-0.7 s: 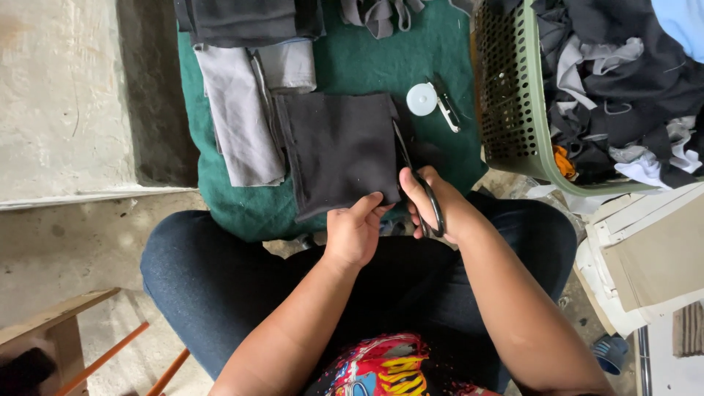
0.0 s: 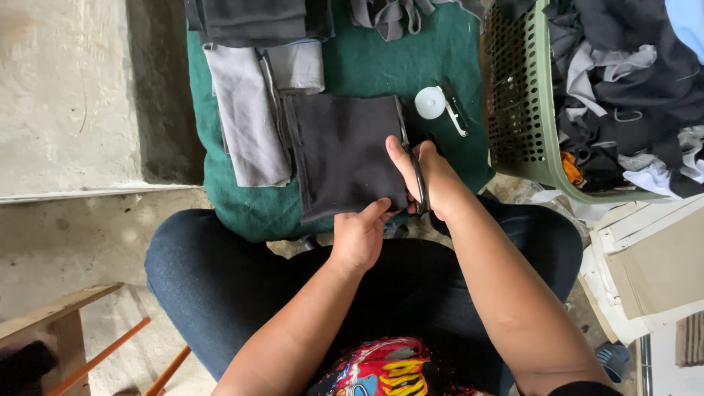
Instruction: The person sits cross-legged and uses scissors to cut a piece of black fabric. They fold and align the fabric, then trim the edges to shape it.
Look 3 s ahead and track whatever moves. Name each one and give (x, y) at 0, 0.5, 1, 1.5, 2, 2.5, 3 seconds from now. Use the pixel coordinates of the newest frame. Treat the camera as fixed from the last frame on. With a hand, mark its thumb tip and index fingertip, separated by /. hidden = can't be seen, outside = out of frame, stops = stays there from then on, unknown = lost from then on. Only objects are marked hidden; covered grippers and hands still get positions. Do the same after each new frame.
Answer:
black-handled scissors: (414, 163) (411, 160) (410, 159) (410, 160) (410, 159) (436, 169) (444, 148)
left hand: (388, 194)/(383, 177) (390, 197)/(383, 177) (389, 197)/(382, 175) (393, 197)/(383, 176) (391, 198)/(380, 174) (383, 195)/(378, 178) (353, 192)/(361, 187)
right hand: (385, 135)/(408, 167) (384, 129)/(408, 161) (382, 130)/(405, 166) (388, 132)/(405, 162) (389, 137)/(407, 159) (424, 168)/(422, 171) (437, 161)/(446, 134)

